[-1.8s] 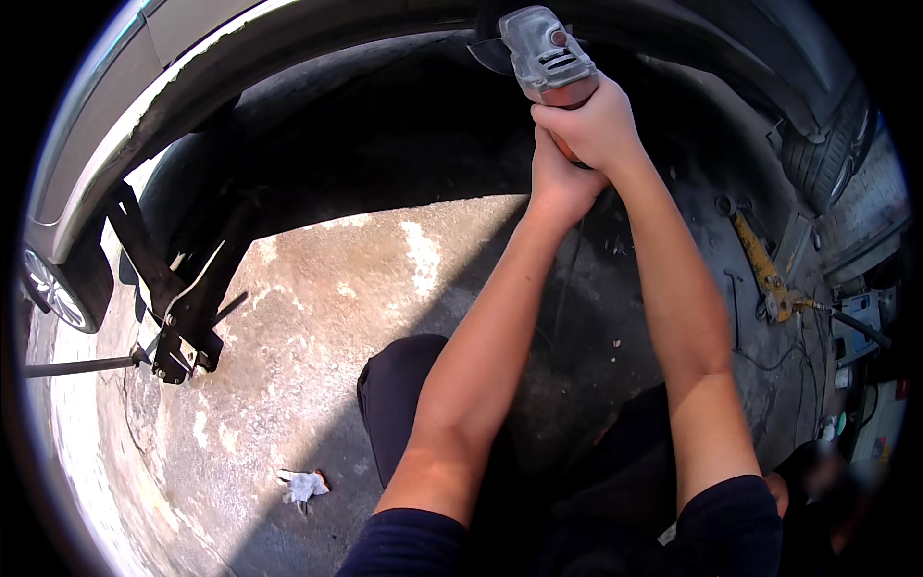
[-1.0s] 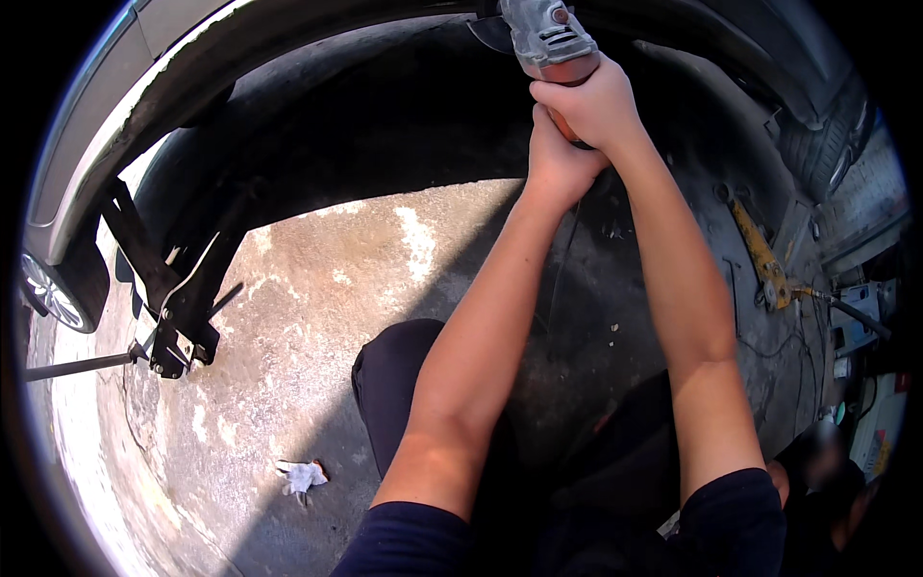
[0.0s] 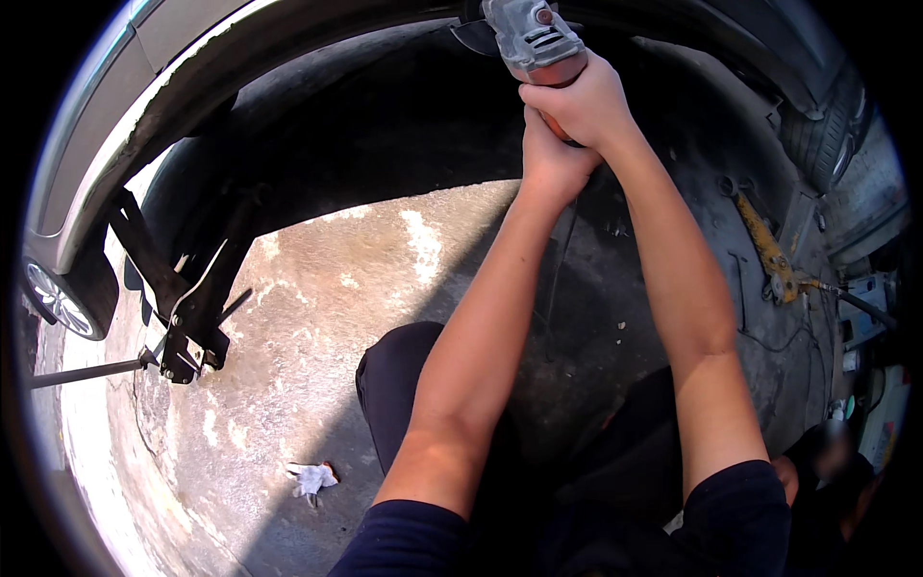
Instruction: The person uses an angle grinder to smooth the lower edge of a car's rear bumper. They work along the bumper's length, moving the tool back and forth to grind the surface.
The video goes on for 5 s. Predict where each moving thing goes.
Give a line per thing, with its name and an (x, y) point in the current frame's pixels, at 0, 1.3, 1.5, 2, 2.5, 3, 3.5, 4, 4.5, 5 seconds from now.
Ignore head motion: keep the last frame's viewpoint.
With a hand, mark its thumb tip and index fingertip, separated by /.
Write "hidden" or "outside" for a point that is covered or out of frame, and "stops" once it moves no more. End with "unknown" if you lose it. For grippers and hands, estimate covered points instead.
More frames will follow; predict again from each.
orange and silver angle grinder: (545, 53) (525, 59) (538, 57) (541, 58) (528, 57) (528, 62) (517, 58) (520, 57) (516, 61) (505, 61)
left hand: (616, 142)/(558, 90) (602, 140)/(549, 88) (600, 143)/(551, 96) (597, 141)/(564, 101) (588, 134)/(555, 95) (597, 142)/(539, 88) (590, 140)/(536, 88) (589, 139)/(531, 86) (587, 141)/(531, 87) (577, 137)/(523, 85)
right hand: (521, 93)/(544, 62) (504, 94)/(529, 62) (513, 91)/(536, 63) (514, 90)/(541, 63) (499, 93)/(526, 62) (506, 89)/(529, 60) (501, 83)/(522, 60) (496, 90)/(517, 58) (493, 91)/(515, 58) (483, 95)/(505, 60)

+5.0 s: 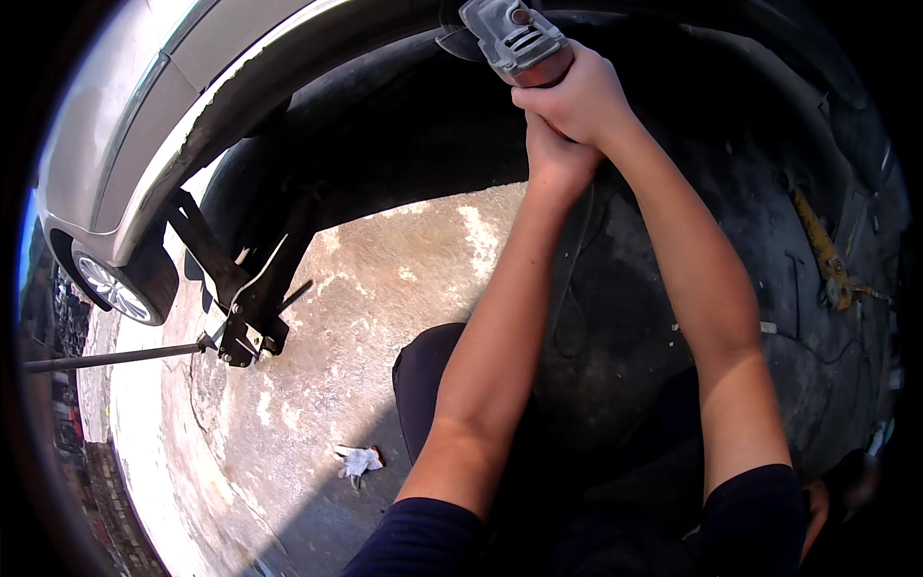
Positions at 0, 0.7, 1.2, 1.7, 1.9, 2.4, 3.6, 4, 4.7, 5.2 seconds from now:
orange and silver angle grinder: (537, 58) (579, 47) (540, 54) (548, 59) (548, 56) (527, 58) (529, 60) (531, 62) (509, 61) (525, 60)
left hand: (615, 131)/(559, 80) (633, 137)/(572, 95) (610, 125)/(551, 84) (616, 130)/(574, 91) (623, 133)/(565, 85) (609, 129)/(559, 82) (608, 127)/(557, 83) (606, 128)/(556, 85) (594, 131)/(551, 89) (601, 136)/(547, 90)
right hand: (517, 93)/(536, 56) (563, 83)/(568, 68) (520, 89)/(536, 61) (525, 92)/(545, 62) unknown

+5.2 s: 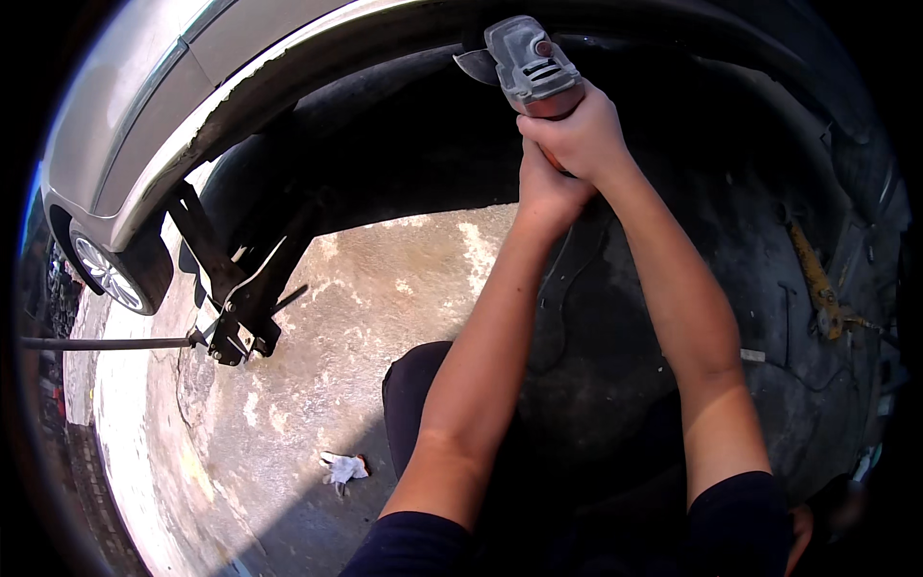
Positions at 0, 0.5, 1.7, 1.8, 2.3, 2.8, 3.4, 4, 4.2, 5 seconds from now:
orange and silver angle grinder: (542, 87) (536, 85) (523, 85) (526, 84) (516, 84) (502, 85) (504, 86) (515, 83) stops
left hand: (610, 167)/(561, 117) (602, 157)/(572, 118) (601, 155)/(570, 115) (603, 154)/(577, 117) (594, 149)/(575, 121) (587, 152)/(570, 123) (587, 154)/(570, 124) (594, 149)/(580, 125) stops
right hand: (520, 121)/(540, 91) (517, 123)/(540, 88) (505, 123)/(530, 87) (509, 121)/(534, 88) (504, 123)/(525, 86) (493, 125)/(517, 89) (490, 124)/(518, 91) (498, 122)/(527, 88) stops

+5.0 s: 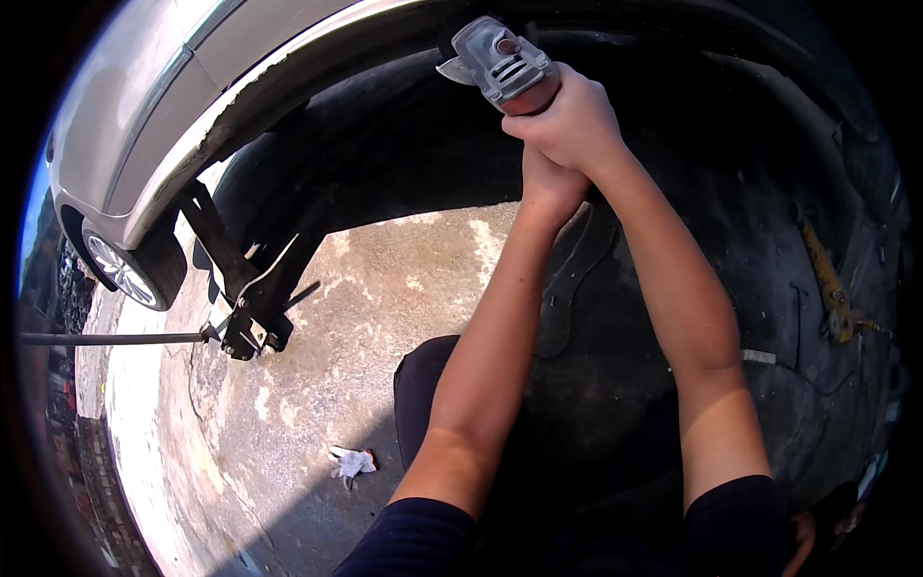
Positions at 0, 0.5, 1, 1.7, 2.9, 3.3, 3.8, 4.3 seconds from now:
orange and silver angle grinder: (521, 81) (516, 81) (501, 82) (515, 78) (523, 85) (504, 83) (486, 88) (492, 86)
left hand: (604, 145)/(589, 120) (605, 146)/(587, 116) (592, 144)/(576, 117) (597, 150)/(578, 121) (598, 152)/(577, 120) (586, 148)/(568, 121) (572, 149)/(556, 124) (576, 150)/(557, 122)

